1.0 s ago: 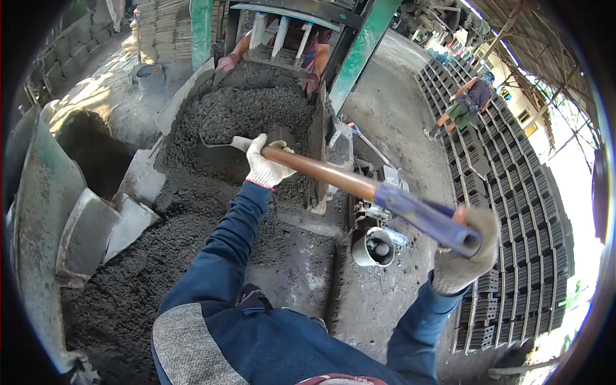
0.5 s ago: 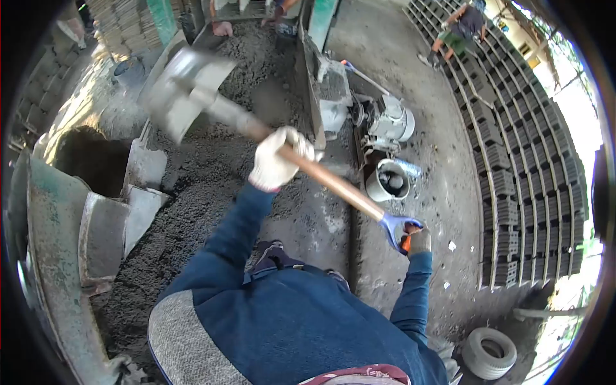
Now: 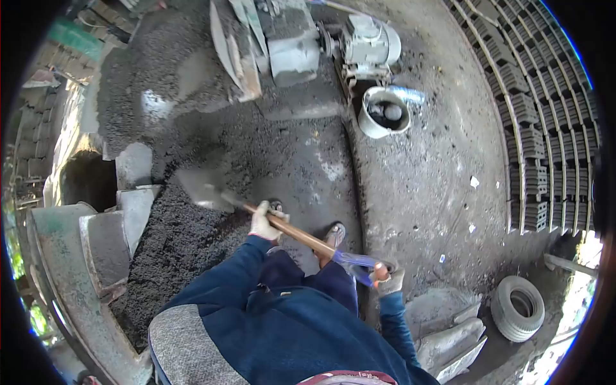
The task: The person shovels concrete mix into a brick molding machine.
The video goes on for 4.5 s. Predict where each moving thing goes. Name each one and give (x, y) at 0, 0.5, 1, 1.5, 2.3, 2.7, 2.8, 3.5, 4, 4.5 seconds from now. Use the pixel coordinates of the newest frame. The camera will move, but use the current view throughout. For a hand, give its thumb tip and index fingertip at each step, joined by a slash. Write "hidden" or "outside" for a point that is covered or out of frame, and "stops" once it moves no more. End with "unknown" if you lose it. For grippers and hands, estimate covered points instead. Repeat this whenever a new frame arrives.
wooden shovel with blue D-grip: (279, 224) (308, 207) (264, 145) (279, 176) (314, 254) (249, 209) (247, 205) (306, 196) (261, 162) (259, 153)
left hand: (268, 204)/(272, 210) (322, 222)/(323, 228) (275, 160)/(276, 170) (281, 184)/(284, 192) (324, 248)/(327, 256) (284, 221)/(287, 229) (297, 229)/(297, 233) (319, 201)/(320, 207) (270, 177)/(272, 191) (266, 168)/(264, 175)
right hand: (376, 265)/(378, 266) (340, 256)/(340, 256) (276, 174)/(276, 174) (305, 233)/(306, 232) (387, 307)/(388, 308) (358, 271)/(357, 270) (363, 265)/(363, 265) (347, 246)/(347, 246) (280, 194)/(276, 193) (277, 189)/(276, 190)

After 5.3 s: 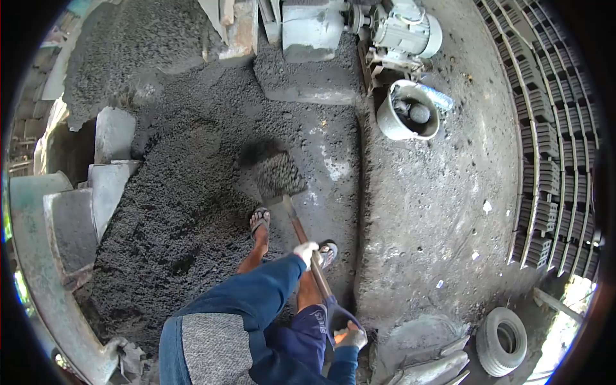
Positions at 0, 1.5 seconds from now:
wooden shovel with blue D-grip: (300, 234) (237, 189)
left hand: (316, 245)/(316, 246) (264, 203)/(264, 206)
right hand: (349, 324)/(349, 325) (304, 246)/(304, 248)

